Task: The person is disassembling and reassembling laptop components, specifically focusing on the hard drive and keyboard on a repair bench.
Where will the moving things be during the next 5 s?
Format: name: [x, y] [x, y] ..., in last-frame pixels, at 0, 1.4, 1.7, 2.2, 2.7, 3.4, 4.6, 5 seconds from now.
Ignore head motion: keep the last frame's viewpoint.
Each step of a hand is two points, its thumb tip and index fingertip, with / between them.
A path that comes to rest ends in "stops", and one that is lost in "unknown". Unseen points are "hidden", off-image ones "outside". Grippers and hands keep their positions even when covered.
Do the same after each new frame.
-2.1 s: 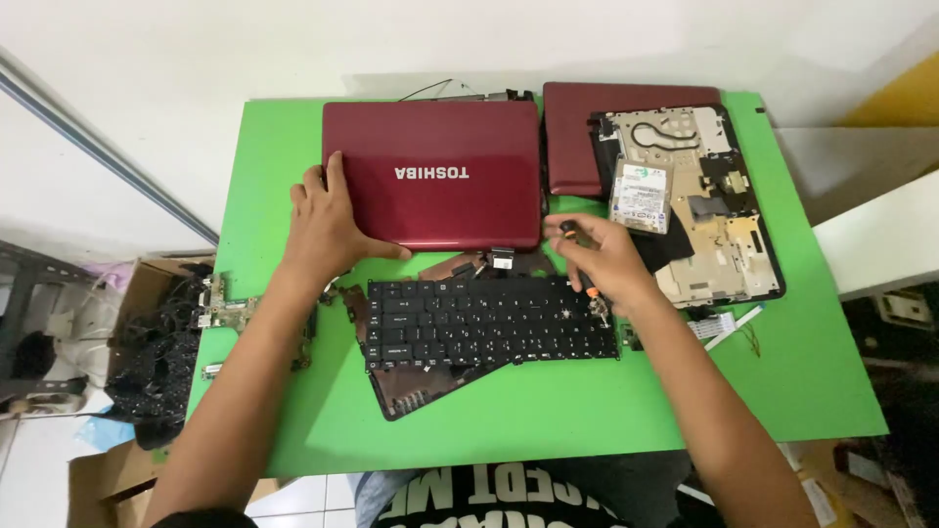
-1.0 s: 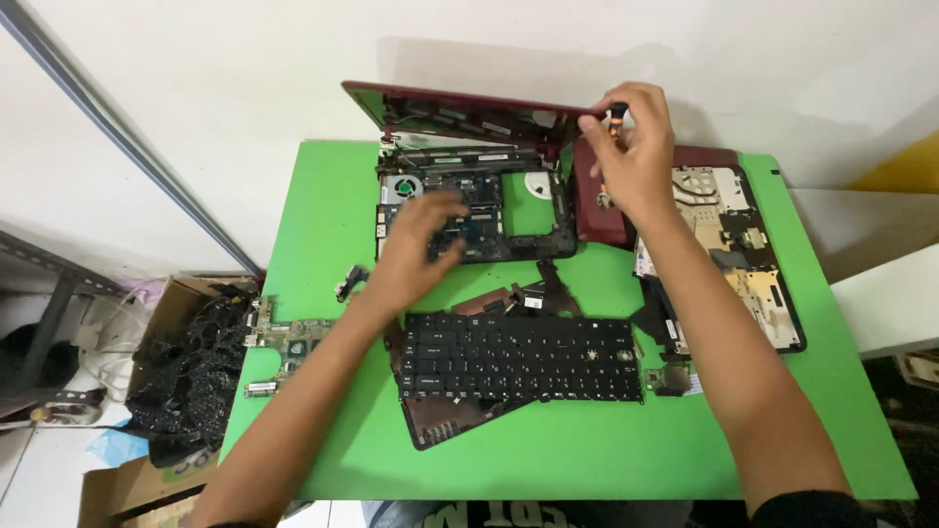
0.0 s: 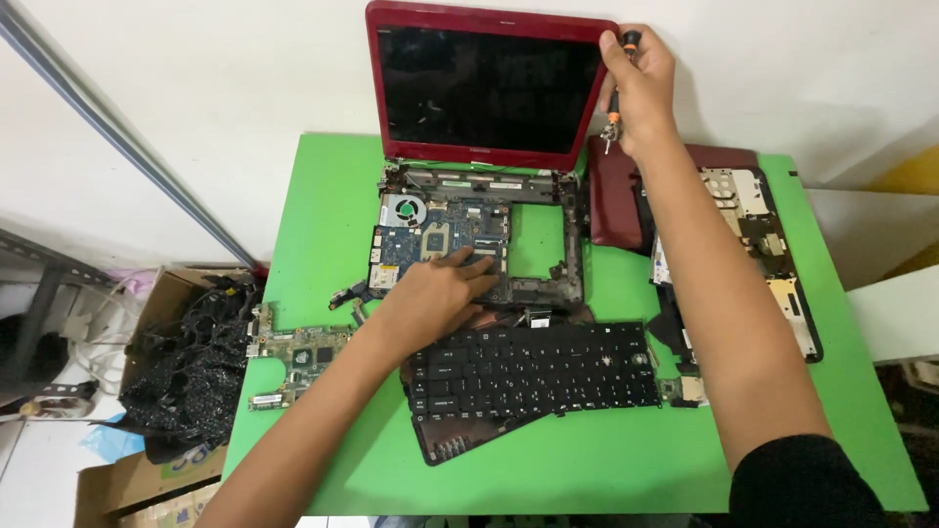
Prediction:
orange and black screwdriver: [619, 91] [655, 306] [688, 268] [671, 274] [620, 290] stops
black laptop keyboard: [534, 371] [537, 366] [540, 363] [522, 308] [497, 257] [480, 242] [481, 257] [478, 260]
hard drive with white label: [660, 260] [660, 260] [660, 260] [660, 260] [660, 260] [660, 260] [683, 266] [673, 266]
black plastic cover sheet: [668, 320] [668, 320] [668, 320] [668, 320] [668, 320] [694, 306] [708, 305] [717, 279]
left hand: [483, 313]/[495, 281] [489, 416]/[513, 322] [485, 418]/[511, 319] [467, 384]/[487, 272] [455, 341]/[459, 232] [456, 312]/[441, 217] [464, 317]/[461, 248] [472, 330]/[467, 245]
right hand: [606, 35]/[612, 51] [662, 257]/[652, 254] [735, 243]/[722, 236] [647, 270]/[676, 269] [626, 305]/[628, 289] [709, 295]/[715, 294] [736, 297]/[729, 310] [685, 265]/[723, 234]

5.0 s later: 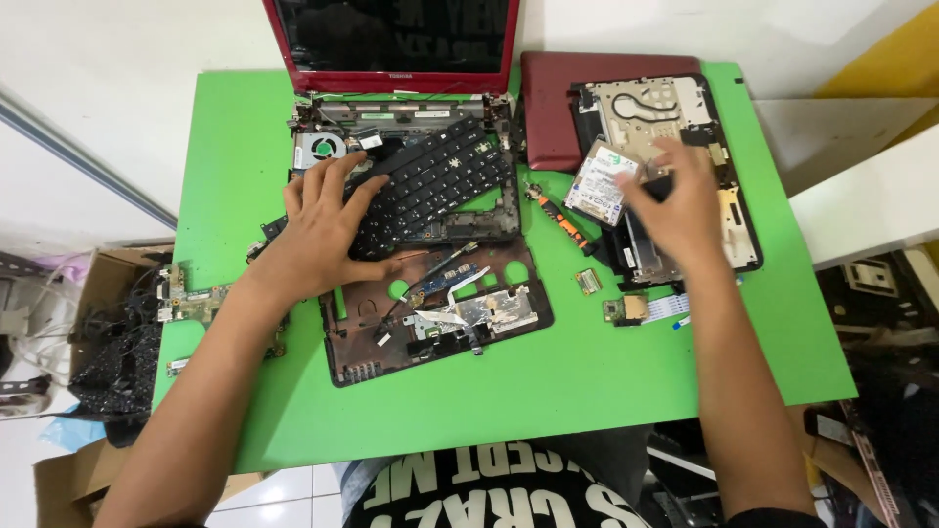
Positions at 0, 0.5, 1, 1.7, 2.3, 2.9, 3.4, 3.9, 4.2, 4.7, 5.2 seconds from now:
black laptop keyboard: [399, 195] [386, 197] [381, 203] stops
hard drive with white label: [605, 183] [598, 190] [470, 268] [404, 201] [381, 184] [403, 205] [432, 237] [443, 247] stops
black plastic cover sheet: [651, 194] [649, 201] [535, 257] [524, 272] [528, 290] [519, 320] [542, 287] [562, 226] [575, 188] [597, 124] [621, 90]
maroon Asus netbook: [587, 100] [587, 100] [587, 100] [587, 100] [587, 100] [587, 100] [587, 100] [584, 92] [580, 100] [568, 103] [564, 107]
black laptop casing with beige metal lining: [666, 179] [666, 179] [666, 179] [666, 179] [666, 179] [666, 179] [666, 179] [666, 179] [666, 179] [682, 148] [699, 137]
left hand: [400, 271]/[386, 180] [414, 250]/[418, 193] [456, 268]/[475, 235] [387, 214]/[384, 178] [361, 211]/[340, 167] [387, 226]/[370, 178] [414, 239]/[413, 202] [426, 256]/[428, 220] [421, 253]/[424, 220] [428, 253]/[429, 218] [429, 256]/[429, 222]
right hand: [618, 182]/[655, 145] [612, 179]/[644, 156] [489, 242]/[504, 226] [531, 218]/[513, 245] [498, 300]/[496, 285] [500, 348]/[499, 323] [512, 254]/[521, 195] [544, 175]/[525, 141] [537, 172]/[530, 147] [570, 113]/[564, 99] [589, 76]/[595, 56]

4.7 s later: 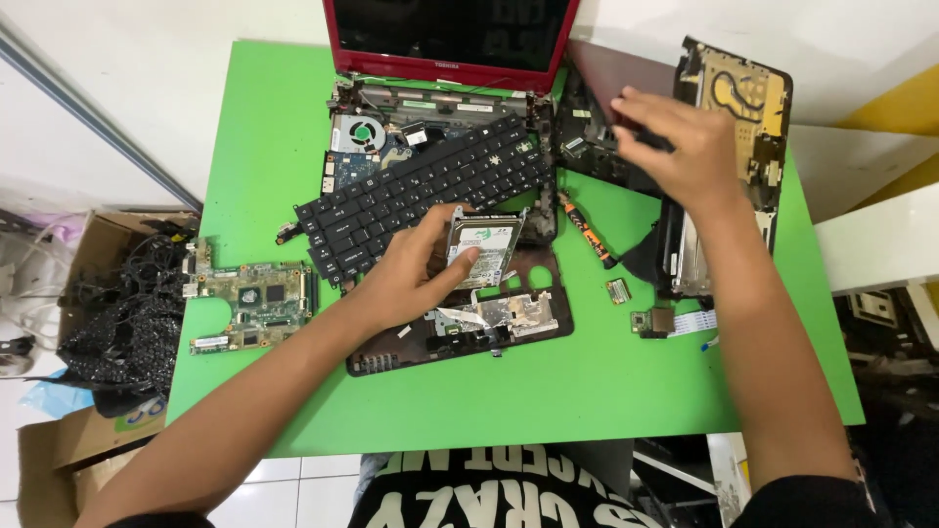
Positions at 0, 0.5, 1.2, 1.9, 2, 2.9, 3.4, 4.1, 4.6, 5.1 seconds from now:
hard drive with white label: [483, 249] [485, 250] [467, 222] [425, 190] [428, 193] [432, 205] [422, 197] [431, 206] [396, 189] [421, 203]
black plastic cover sheet: [650, 136] [687, 106] [554, 224] [532, 305] [529, 313] [519, 318] [603, 259] [536, 303] [625, 212] [592, 218]
black laptop casing with beige metal lining: [728, 169] [758, 162] [714, 229] stops
small narrow blue circuit board: [475, 281] [475, 281] [475, 281] [474, 273] [475, 273] [496, 317] [550, 243] [601, 250] stops
thin black cable: [453, 286] [453, 286] [453, 286] [453, 286] [453, 286] [453, 286] [453, 286] [477, 327] [590, 198] [570, 213]
left hand: [473, 252]/[474, 216] [474, 255]/[474, 220] [452, 220]/[450, 184] [415, 190]/[400, 151] [411, 194]/[402, 155] [420, 203]/[409, 165] [405, 196]/[397, 163] [410, 208]/[401, 173] [382, 194]/[360, 156] [413, 205]/[392, 166]
right hand: [621, 122]/[619, 107] [653, 88]/[663, 68] [530, 219]/[529, 215] [518, 352]/[505, 292] [514, 361]/[504, 288] [505, 337]/[507, 316] [564, 257]/[563, 248] [521, 332]/[518, 313] [594, 227]/[612, 216] [571, 213]/[580, 211]

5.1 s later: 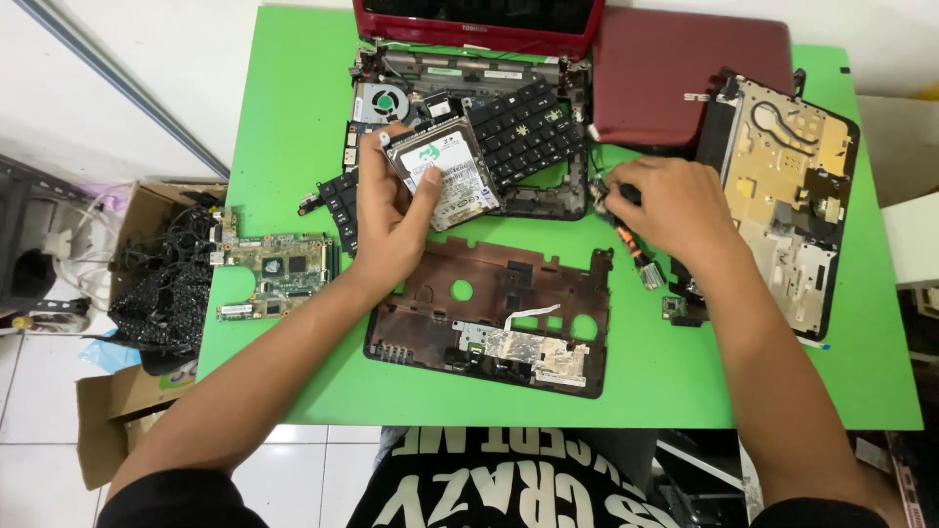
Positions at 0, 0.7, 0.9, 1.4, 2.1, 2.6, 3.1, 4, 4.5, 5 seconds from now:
hard drive with white label: [445, 173] [505, 217] [494, 211] [483, 219] [473, 214] [474, 215] [479, 217] [488, 246] stops
black plastic cover sheet: [628, 195] [558, 195] [527, 194] [534, 226] [524, 253] [535, 247] [549, 239] [543, 241] [551, 247] [542, 250]
thin black cable: [605, 188] [621, 187] stops
left hand: [436, 174]/[415, 132] [499, 212]/[490, 182] [490, 199]/[489, 167] [477, 198]/[486, 165] [466, 189]/[474, 152] [463, 190]/[476, 156] [469, 193]/[481, 161] [508, 248]/[502, 226] [508, 249]/[500, 238] [507, 240]/[494, 228]
right hand: [606, 189]/[615, 188] [558, 214]/[559, 176] [530, 233]/[517, 190] [529, 232]/[533, 194] [515, 261]/[511, 233] [525, 255]/[512, 234] [547, 231]/[541, 214] [529, 231]/[528, 212] [538, 234]/[529, 217] [522, 244]/[524, 212]

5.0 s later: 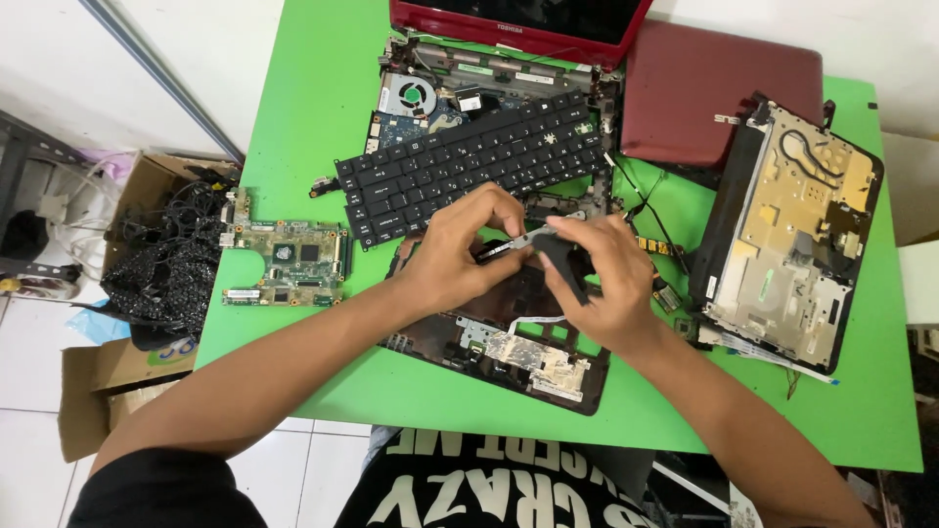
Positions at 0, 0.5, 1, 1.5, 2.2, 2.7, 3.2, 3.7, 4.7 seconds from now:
black plastic cover sheet: [563, 261] [564, 269] [577, 261] [581, 253] [578, 267] [575, 274] [573, 272] [586, 247] [580, 254]
left hand: [527, 247]/[516, 235] [525, 255]/[518, 245] [525, 257]/[522, 246] [525, 254]/[522, 244] [528, 261]/[528, 250] stops
right hand: [543, 252]/[549, 221] [541, 258]/[537, 238] [552, 251]/[551, 237] [555, 246]/[557, 231] [549, 258]/[547, 247] [546, 270]/[547, 252] [548, 266]/[546, 253] [563, 239]/[562, 228] [557, 250]/[558, 238]

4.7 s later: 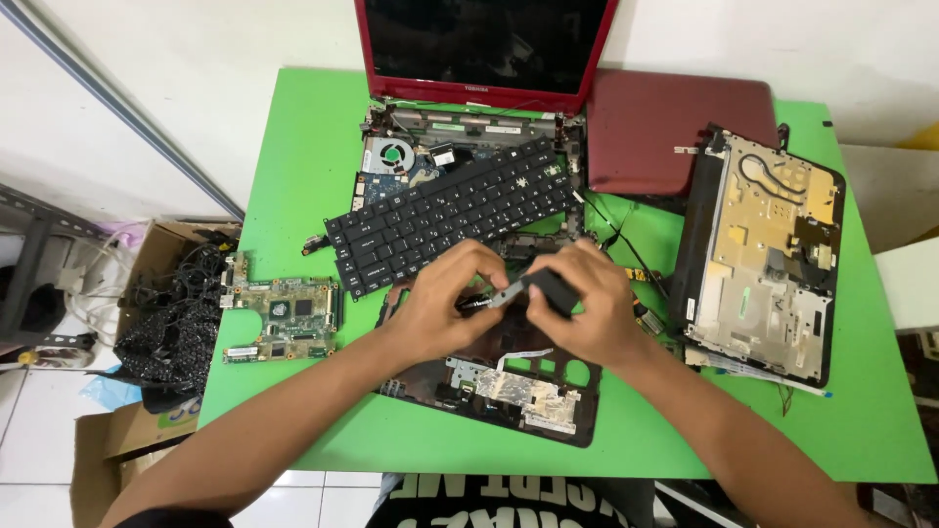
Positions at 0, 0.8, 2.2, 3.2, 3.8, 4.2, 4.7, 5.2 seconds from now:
hard drive with white label: [499, 298] [501, 296] [511, 289] [503, 296] [501, 296] [502, 293] [497, 278] [498, 276]
black plastic cover sheet: [553, 290] [556, 285] [583, 263] [562, 295] [560, 295] [559, 292] [571, 260] [588, 279]
left hand: [505, 302]/[505, 288] [506, 299]/[503, 288] [509, 304]/[503, 290] [511, 311]/[497, 295] [508, 307]/[505, 287] [506, 301]/[503, 286] [504, 286]/[499, 268] [506, 283]/[510, 267]
right hand: [531, 289]/[531, 278] [536, 281]/[531, 272] [564, 259]/[562, 247] [540, 286]/[547, 272] [538, 288]/[543, 273] [538, 283]/[538, 272] [555, 249]/[548, 239] [562, 265]/[563, 250]

